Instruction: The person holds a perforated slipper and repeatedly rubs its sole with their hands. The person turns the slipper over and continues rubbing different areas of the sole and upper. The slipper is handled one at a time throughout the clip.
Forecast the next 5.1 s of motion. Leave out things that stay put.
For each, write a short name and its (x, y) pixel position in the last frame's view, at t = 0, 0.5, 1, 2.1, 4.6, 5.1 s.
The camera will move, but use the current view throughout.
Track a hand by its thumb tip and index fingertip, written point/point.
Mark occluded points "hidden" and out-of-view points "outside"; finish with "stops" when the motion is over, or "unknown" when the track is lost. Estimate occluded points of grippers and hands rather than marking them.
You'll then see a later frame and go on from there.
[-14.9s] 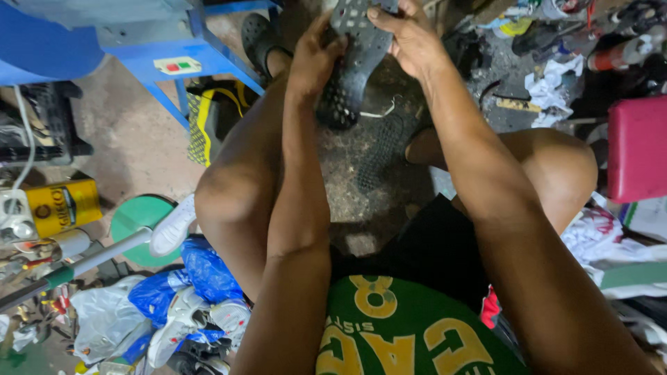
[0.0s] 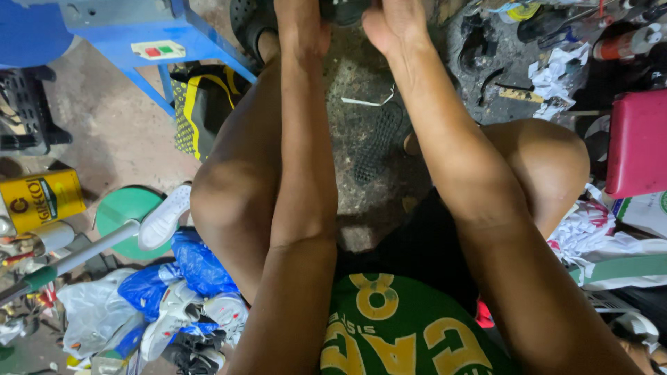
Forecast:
black perforated slipper: hidden hidden (349, 3) (348, 1) (350, 29) (352, 28)

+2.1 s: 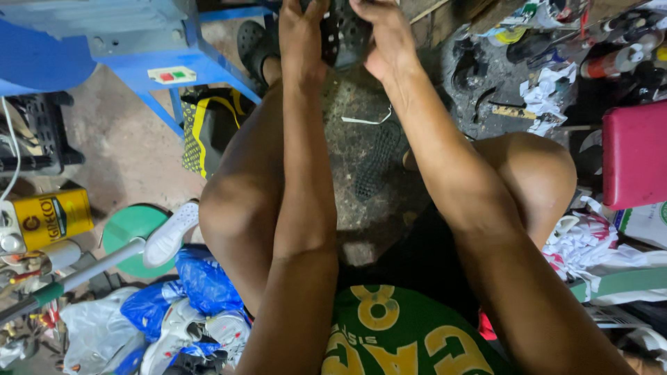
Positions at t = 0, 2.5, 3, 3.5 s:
black perforated slipper: (346, 29) (348, 54) (350, 53) (353, 59)
left hand: outside (332, 14)/(337, 8) (322, 4)/(320, 16) unknown
right hand: outside (368, 20)/(369, 14) (371, 1)/(360, 5) (378, 3)/(364, 13)

